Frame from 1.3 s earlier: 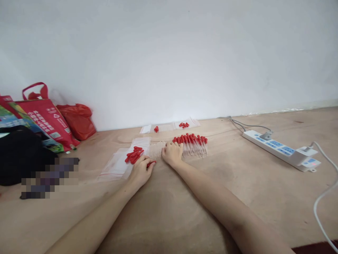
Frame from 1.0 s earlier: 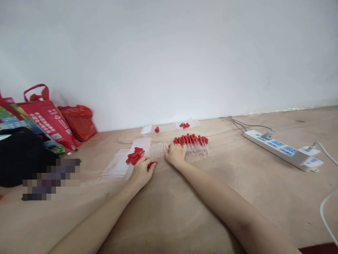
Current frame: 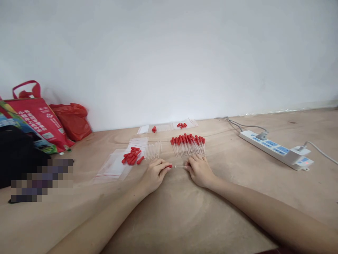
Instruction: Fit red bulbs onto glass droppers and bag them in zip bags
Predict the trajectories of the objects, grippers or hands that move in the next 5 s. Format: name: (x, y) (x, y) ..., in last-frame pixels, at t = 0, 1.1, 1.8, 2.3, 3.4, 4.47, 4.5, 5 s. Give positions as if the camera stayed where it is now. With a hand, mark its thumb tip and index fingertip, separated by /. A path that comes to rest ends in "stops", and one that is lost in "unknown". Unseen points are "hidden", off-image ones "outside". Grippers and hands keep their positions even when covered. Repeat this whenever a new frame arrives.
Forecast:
red rubber bulb: (169, 167) (167, 172) (169, 177) (172, 158) hidden hidden hidden hidden
glass dropper tube: (180, 167) (178, 170) (178, 175) (182, 160) hidden hidden hidden hidden
left hand: (169, 167)/(173, 167) (172, 172)/(173, 174) (175, 176)/(174, 178) (164, 165)/(166, 159) (157, 153)/(155, 148) (155, 160)/(152, 155) (155, 160)/(153, 154) (154, 158)/(155, 156)
right hand: (186, 166)/(188, 167) (184, 168)/(184, 171) (179, 171)/(180, 180) (187, 163)/(183, 165) (186, 152)/(185, 150) (172, 147)/(172, 147) (172, 147)/(172, 147) (176, 148)/(178, 148)

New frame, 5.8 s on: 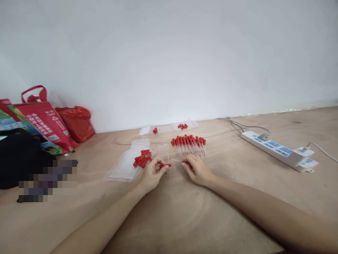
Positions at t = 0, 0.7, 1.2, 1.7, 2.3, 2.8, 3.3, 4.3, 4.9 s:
red rubber bulb: (167, 164) (168, 167) (166, 172) (168, 174) (178, 143) hidden hidden hidden hidden
glass dropper tube: (178, 161) (177, 166) (177, 169) (178, 173) (183, 150) hidden hidden hidden hidden
red rubber bulb: hidden (152, 161) (152, 161) (152, 161) (152, 162) (152, 162) (149, 162) (164, 167) (166, 168)
left hand: (169, 167)/(164, 166) (170, 169)/(172, 169) (171, 171)/(172, 172) (172, 175)/(174, 177) (153, 163)/(154, 159) (155, 164)/(154, 159) (154, 162)/(152, 163) (167, 169)/(166, 168) (168, 170)/(171, 169)
right hand: (184, 164)/(182, 165) (182, 168)/(180, 169) (182, 169)/(179, 171) (181, 173)/(180, 177) (185, 152)/(184, 153) (174, 147)/(175, 145) (168, 152)/(171, 154) (186, 167)/(186, 168) (183, 170)/(182, 170)

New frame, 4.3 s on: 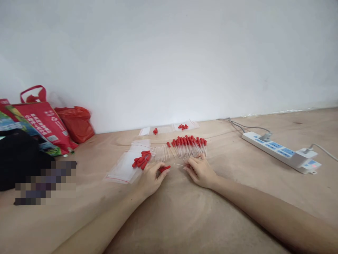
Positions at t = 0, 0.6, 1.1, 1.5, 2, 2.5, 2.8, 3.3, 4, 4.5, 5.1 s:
red rubber bulb: (165, 169) (167, 169) (170, 177) (167, 178) (171, 176) (173, 146) (171, 144) hidden hidden hidden hidden
glass dropper tube: (180, 165) (177, 168) (177, 174) (178, 175) (176, 174) (178, 151) hidden hidden hidden hidden hidden
red rubber bulb: hidden hidden hidden hidden hidden hidden hidden (146, 161) (160, 163) (170, 172) (170, 172)
glass dropper tube: hidden hidden hidden hidden hidden hidden hidden hidden (182, 158) (182, 167) (180, 172)
left hand: (167, 170)/(167, 169) (169, 171)/(172, 170) (173, 177)/(175, 179) (173, 178)/(174, 181) (172, 176)/(173, 179) (149, 160)/(146, 157) (148, 163)/(145, 163) (150, 159)/(148, 158) (157, 166)/(158, 165) (170, 172)/(172, 173) (171, 174)/(175, 174)
right hand: (187, 168)/(187, 169) (184, 171)/(183, 171) (183, 173)/(180, 173) (182, 174)/(182, 178) (178, 174)/(182, 180) (179, 151)/(179, 155) (174, 149)/(175, 148) (169, 150)/(171, 151) (183, 159)/(183, 160) (190, 168)/(185, 168) (188, 173)/(183, 173)

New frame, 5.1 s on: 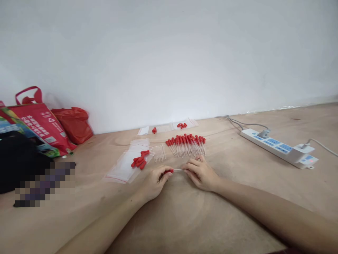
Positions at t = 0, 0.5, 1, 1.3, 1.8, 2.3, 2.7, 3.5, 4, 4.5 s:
red rubber bulb: (169, 171) (170, 175) (169, 179) (171, 180) (168, 151) (172, 141) hidden hidden hidden hidden
glass dropper tube: (178, 170) (179, 173) (179, 177) (178, 179) (176, 156) hidden hidden hidden hidden hidden
red rubber bulb: hidden hidden hidden hidden hidden hidden (143, 161) (166, 169) (167, 170) (168, 175)
glass dropper tube: hidden hidden hidden hidden hidden hidden hidden (182, 162) (176, 168) (177, 173)
left hand: (170, 173)/(174, 173) (172, 176)/(176, 179) (174, 180)/(175, 183) (174, 180)/(177, 182) (154, 162)/(153, 156) (146, 163)/(142, 163) (143, 165)/(139, 164) (167, 170)/(170, 170) (169, 171)/(171, 172) (172, 176)/(174, 178)
right hand: (187, 171)/(182, 171) (188, 173)/(180, 173) (184, 176)/(184, 181) (182, 176)/(183, 185) (179, 159)/(177, 162) (174, 145)/(176, 143) (165, 152)/(166, 153) (196, 166)/(185, 163) (188, 170)/(178, 167) (191, 171)/(178, 170)

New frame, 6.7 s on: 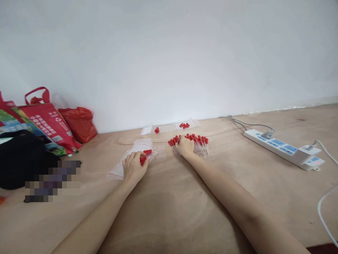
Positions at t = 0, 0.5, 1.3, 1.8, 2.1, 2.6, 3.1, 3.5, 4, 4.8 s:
red rubber bulb: (143, 160) (141, 159) (167, 163) (169, 167) (170, 171) (170, 174) (172, 177) (173, 178) (176, 152) hidden
glass dropper tube: hidden hidden (187, 158) (179, 166) (179, 169) (180, 171) (181, 175) (180, 177) (183, 158) hidden
left hand: (147, 159)/(144, 157) (144, 157)/(142, 156) (165, 166)/(169, 162) (172, 169)/(172, 170) (172, 170)/(175, 172) (174, 174)/(175, 176) (177, 177)/(177, 180) (177, 178)/(177, 181) (159, 163)/(158, 156) (145, 160)/(143, 157)
right hand: (178, 143)/(180, 142) (164, 151)/(167, 153) (192, 163)/(186, 161) (188, 171)/(183, 169) (188, 171)/(180, 170) (192, 172)/(180, 169) (186, 174)/(184, 180) (183, 175)/(181, 183) (185, 160)/(182, 163) (168, 149)/(171, 150)

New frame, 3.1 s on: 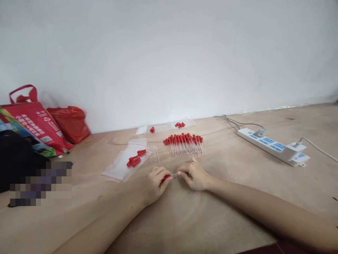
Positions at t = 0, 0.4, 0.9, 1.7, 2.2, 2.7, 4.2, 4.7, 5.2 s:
red rubber bulb: (166, 177) (167, 177) (170, 151) hidden hidden hidden hidden hidden hidden
glass dropper tube: (175, 174) (174, 176) (177, 157) hidden hidden hidden hidden hidden hidden
red rubber bulb: hidden hidden hidden (136, 161) (137, 160) (141, 157) (168, 174) (166, 179) (168, 174)
left hand: (171, 177)/(171, 179) (171, 177)/(171, 181) (153, 163)/(152, 156) (139, 160)/(137, 158) (137, 161)/(135, 164) (142, 159)/(143, 157) (169, 175)/(172, 178) (172, 179)/(173, 182) (170, 175)/(172, 178)
right hand: (180, 174)/(178, 179) (177, 174)/(175, 182) (180, 159)/(177, 162) (163, 149)/(165, 150) (159, 155)/(159, 153) (159, 153)/(162, 150) (178, 172)/(179, 175) (177, 176)/(180, 179) (175, 173)/(176, 178)

